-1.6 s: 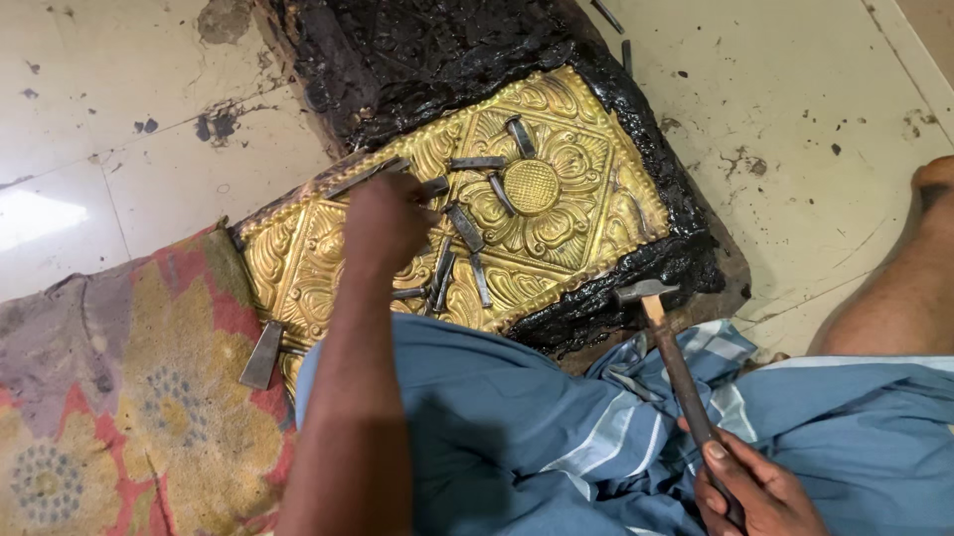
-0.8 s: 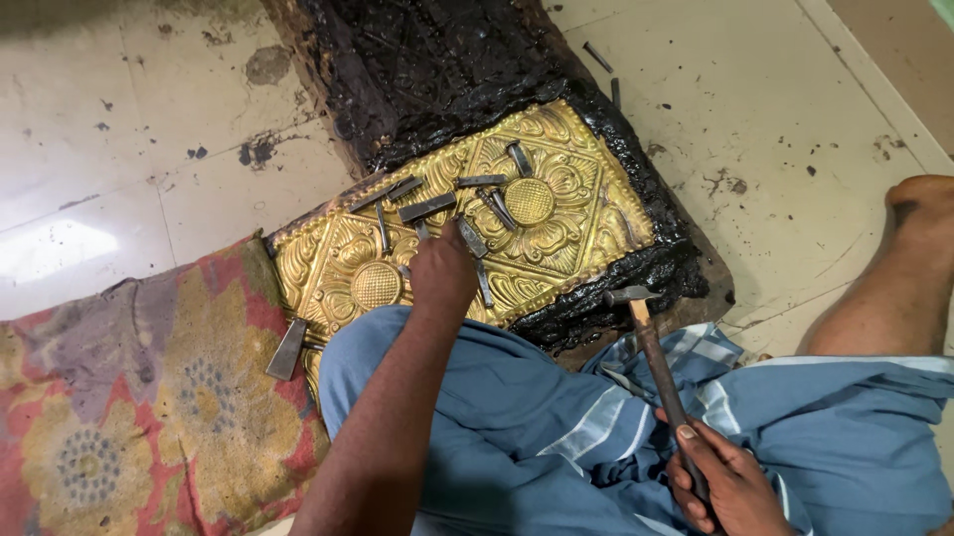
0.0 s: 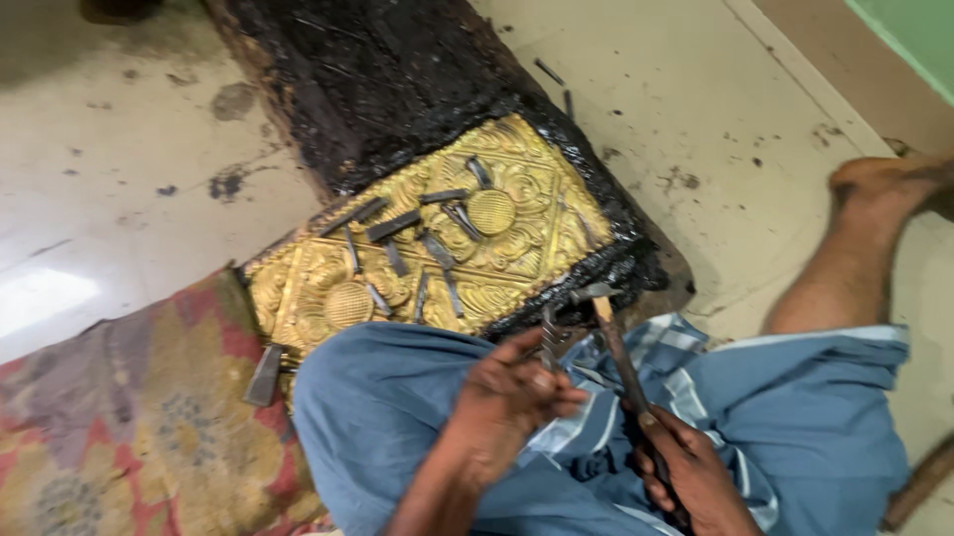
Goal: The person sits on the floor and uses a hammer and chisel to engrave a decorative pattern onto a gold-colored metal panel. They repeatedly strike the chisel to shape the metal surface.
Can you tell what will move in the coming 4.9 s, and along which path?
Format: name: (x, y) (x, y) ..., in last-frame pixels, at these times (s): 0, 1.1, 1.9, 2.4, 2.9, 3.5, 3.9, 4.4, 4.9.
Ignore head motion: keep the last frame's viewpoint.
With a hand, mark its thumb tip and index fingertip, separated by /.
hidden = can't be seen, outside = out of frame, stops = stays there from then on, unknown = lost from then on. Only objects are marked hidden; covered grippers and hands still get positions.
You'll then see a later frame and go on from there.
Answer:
wooden-handled hammer: (626, 372) (707, 299) (618, 242) (637, 241) (640, 241) (648, 238) (871, 218) (711, 209) (635, 200)
twist-fluted steel chisel: (549, 345) (542, 219) (563, 224) (563, 220) (555, 230) (558, 228) (533, 204) (554, 203) (565, 213)
left hand: (551, 376)/(551, 338) (552, 228)/(543, 227) (552, 234)/(561, 225) (554, 233)/(560, 224) (552, 227)/(556, 225) (554, 236)/(558, 228) (549, 217)/(538, 213) (559, 214)/(552, 209) (558, 227)/(567, 216)
right hand: (645, 419)/(625, 412) (712, 394)/(723, 347) (654, 321)/(662, 263) (676, 311)/(686, 266) (683, 315)/(692, 277) (686, 309)/(697, 271) (813, 304)/(830, 276) (738, 301)/(743, 258) (679, 279)/(690, 218)

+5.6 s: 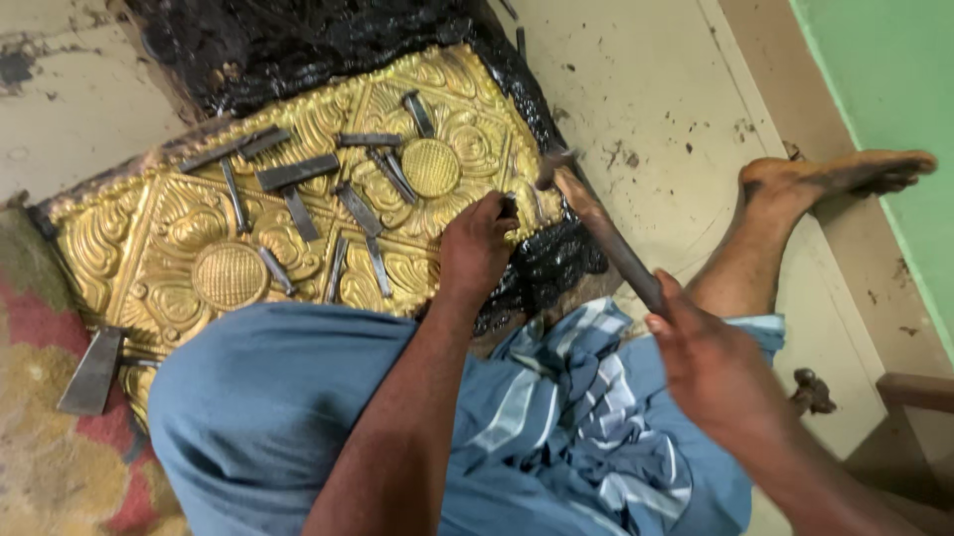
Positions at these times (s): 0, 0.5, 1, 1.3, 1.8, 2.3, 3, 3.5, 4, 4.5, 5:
wooden-handled hammer: (614, 246) (692, 238) (693, 208) (622, 243) (689, 233) (698, 240) (711, 250) (726, 253) (740, 257) (624, 248) (614, 261)
left hand: (501, 220)/(508, 203) (501, 213)/(512, 204) (500, 209)/(517, 208) (498, 223)/(520, 202) (503, 223)/(512, 202) (502, 224)/(518, 215) (494, 224)/(504, 215) (508, 226)/(509, 222) (498, 222)/(497, 212) (499, 226)/(498, 221) (501, 229)/(497, 222)
right hand: (644, 315)/(653, 261) (710, 328)/(724, 277) (718, 327)/(737, 274) (667, 314)/(675, 270) (706, 346)/(716, 318) (770, 397)/(805, 366) (726, 348)/(729, 307) (701, 346)/(713, 316) (741, 355)/(743, 319) (657, 325)/(670, 275) (663, 347)/(666, 318)

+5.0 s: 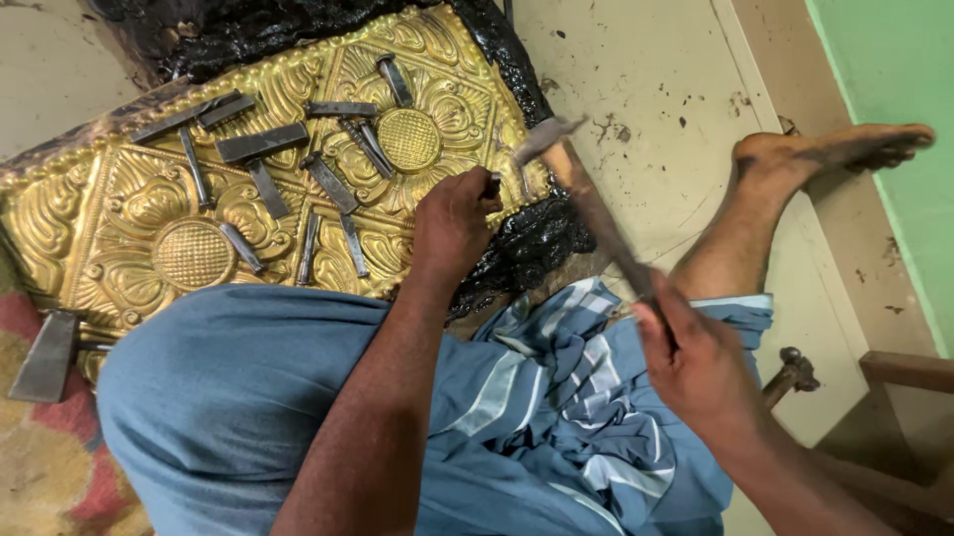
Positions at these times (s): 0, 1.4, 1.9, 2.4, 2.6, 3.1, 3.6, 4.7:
wooden-handled hammer: (607, 234) (693, 256) (600, 243) (590, 252) (586, 256) (608, 364) (583, 424) (583, 424)
twist-fluted steel chisel: (490, 188) (505, 184) (496, 187) (493, 190) (501, 192) hidden hidden (205, 269)
left hand: (490, 201)/(485, 193) (494, 193)/(497, 186) (485, 186)/(490, 188) (485, 197)/(487, 195) (488, 197)/(495, 194) (499, 236)/(502, 202) (462, 294)/(483, 257) (365, 161)/(350, 133)
right hand: (655, 323)/(659, 293) (692, 359)/(711, 305) (634, 330)/(645, 291) (740, 338)/(760, 299) (630, 340)/(640, 300) (630, 430)/(615, 407) (645, 509)/(648, 452) (866, 140)/(857, 145)

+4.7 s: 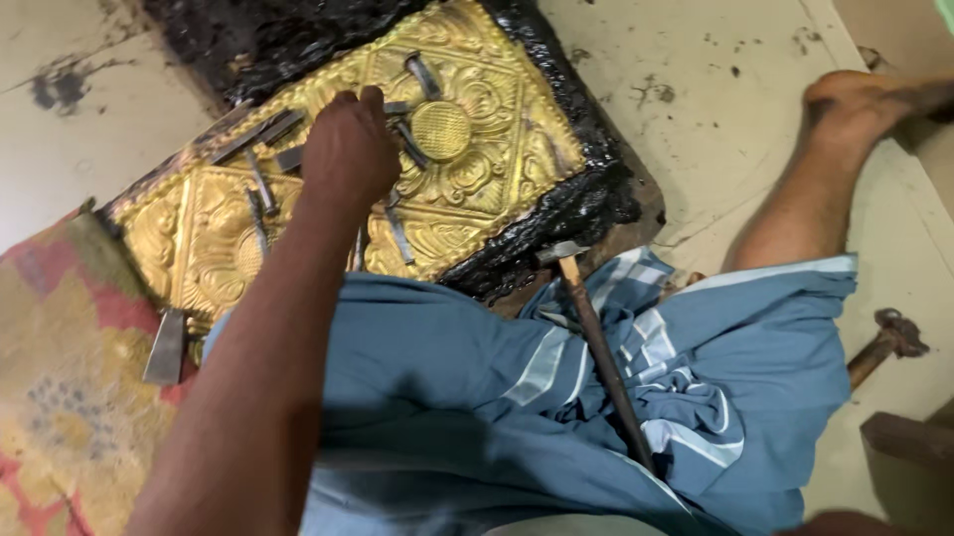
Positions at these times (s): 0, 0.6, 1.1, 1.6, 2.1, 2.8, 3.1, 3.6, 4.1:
wooden-handled hammer: (602, 357) (602, 357) (594, 352) (671, 289) (665, 235) (646, 259) (639, 268) (638, 241) (748, 229)
round-headed steel punch: (411, 144) (437, 155) (461, 166) (518, 159) (531, 168) (531, 172) (525, 152) (531, 176) (523, 171)
left hand: (389, 138)/(374, 115) (394, 138)/(388, 109) (461, 160)/(446, 140) (510, 171)/(518, 142) (513, 172)/(535, 146) (519, 176)/(534, 131) (512, 164)/(526, 121) (520, 181)/(538, 131) (510, 174)/(526, 115)
right hand: (924, 15)/(923, 26) (785, 128)/(813, 89) (607, 417)/(620, 377) (657, 375)/(654, 336) (676, 333)/(684, 286) (712, 341)/(725, 304) (629, 348)/(651, 310) (686, 337)/(669, 320) (700, 335)/(719, 292)

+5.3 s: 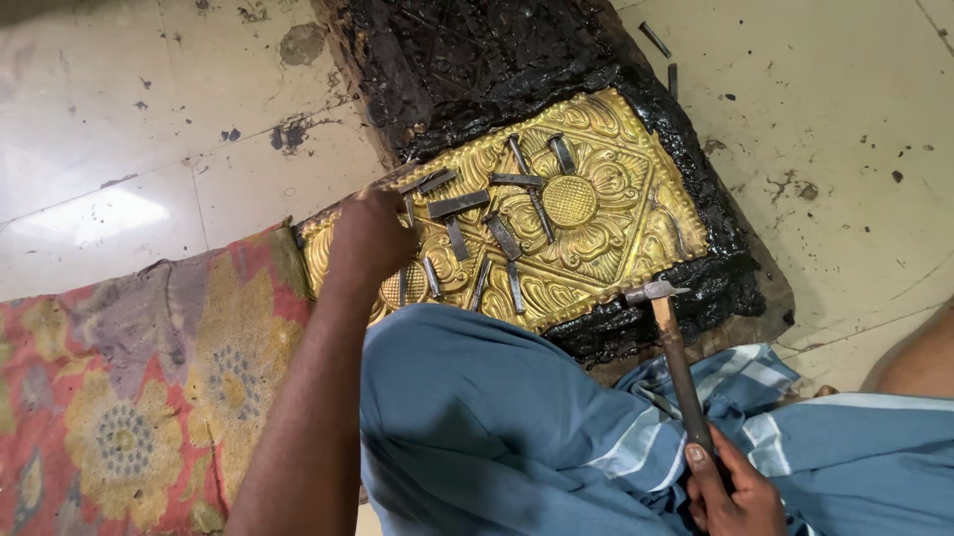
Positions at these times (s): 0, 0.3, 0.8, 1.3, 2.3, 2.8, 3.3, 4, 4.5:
wooden-handled hammer: (683, 384) (680, 386) (678, 380) (806, 376) (772, 300) (857, 301) (753, 337) (762, 323) (788, 337)
short steel punch: (432, 277) (442, 261) (466, 226) (652, 204) (665, 232) (668, 225) (668, 248) (680, 246) (681, 254)
left hand: (417, 228)/(400, 209) (435, 284)/(422, 229) (494, 220)/(490, 213) (652, 218)/(658, 192) (666, 226)/(677, 219) (660, 228)/(670, 223) (667, 238)/(676, 231) (667, 243)/(684, 235) (670, 246)/(690, 238)
right hand: (690, 444)/(694, 429) (689, 450)/(690, 425) (688, 446)/(685, 417) (781, 464)/(792, 424) (788, 369)/(813, 324) (839, 423)/(852, 392) (771, 425)/(794, 394) (795, 399)/(809, 373) (764, 411)/(789, 388)

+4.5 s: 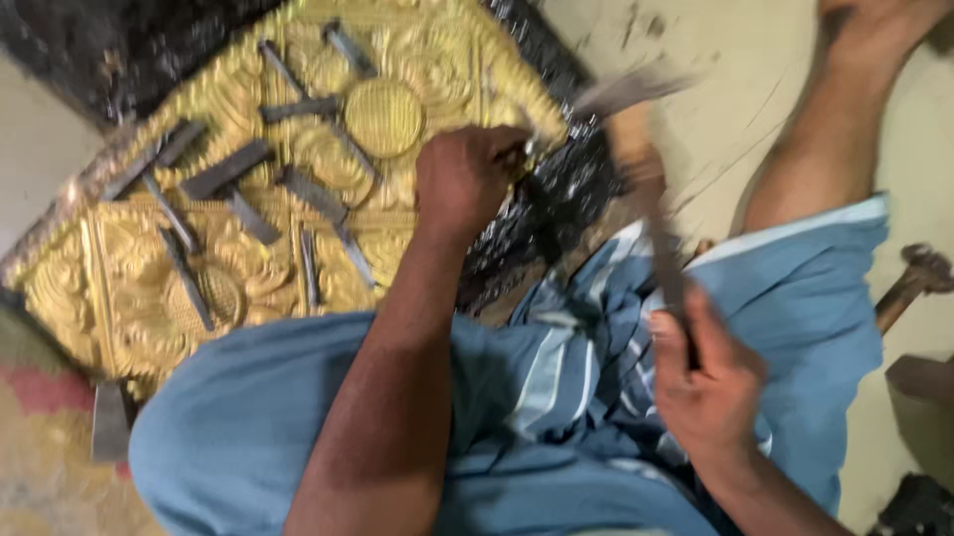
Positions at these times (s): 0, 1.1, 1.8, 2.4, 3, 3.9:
wooden-handled hammer: (656, 223) (682, 215) (721, 191) hidden hidden (607, 222)
short steel punch: (522, 150) (499, 120) (489, 91) (513, 119) (516, 120) (515, 137)
left hand: (507, 144)/(526, 127) (485, 128)/(500, 83) (483, 101)/(498, 54) (495, 123)/(512, 65) (496, 119)/(520, 63) (497, 121)/(531, 75)
right hand: (650, 316)/(667, 281) (682, 309)/(704, 250) (688, 305)/(715, 256) (821, 310)/(826, 282) (645, 284)/(664, 234) (701, 290)/(685, 279)

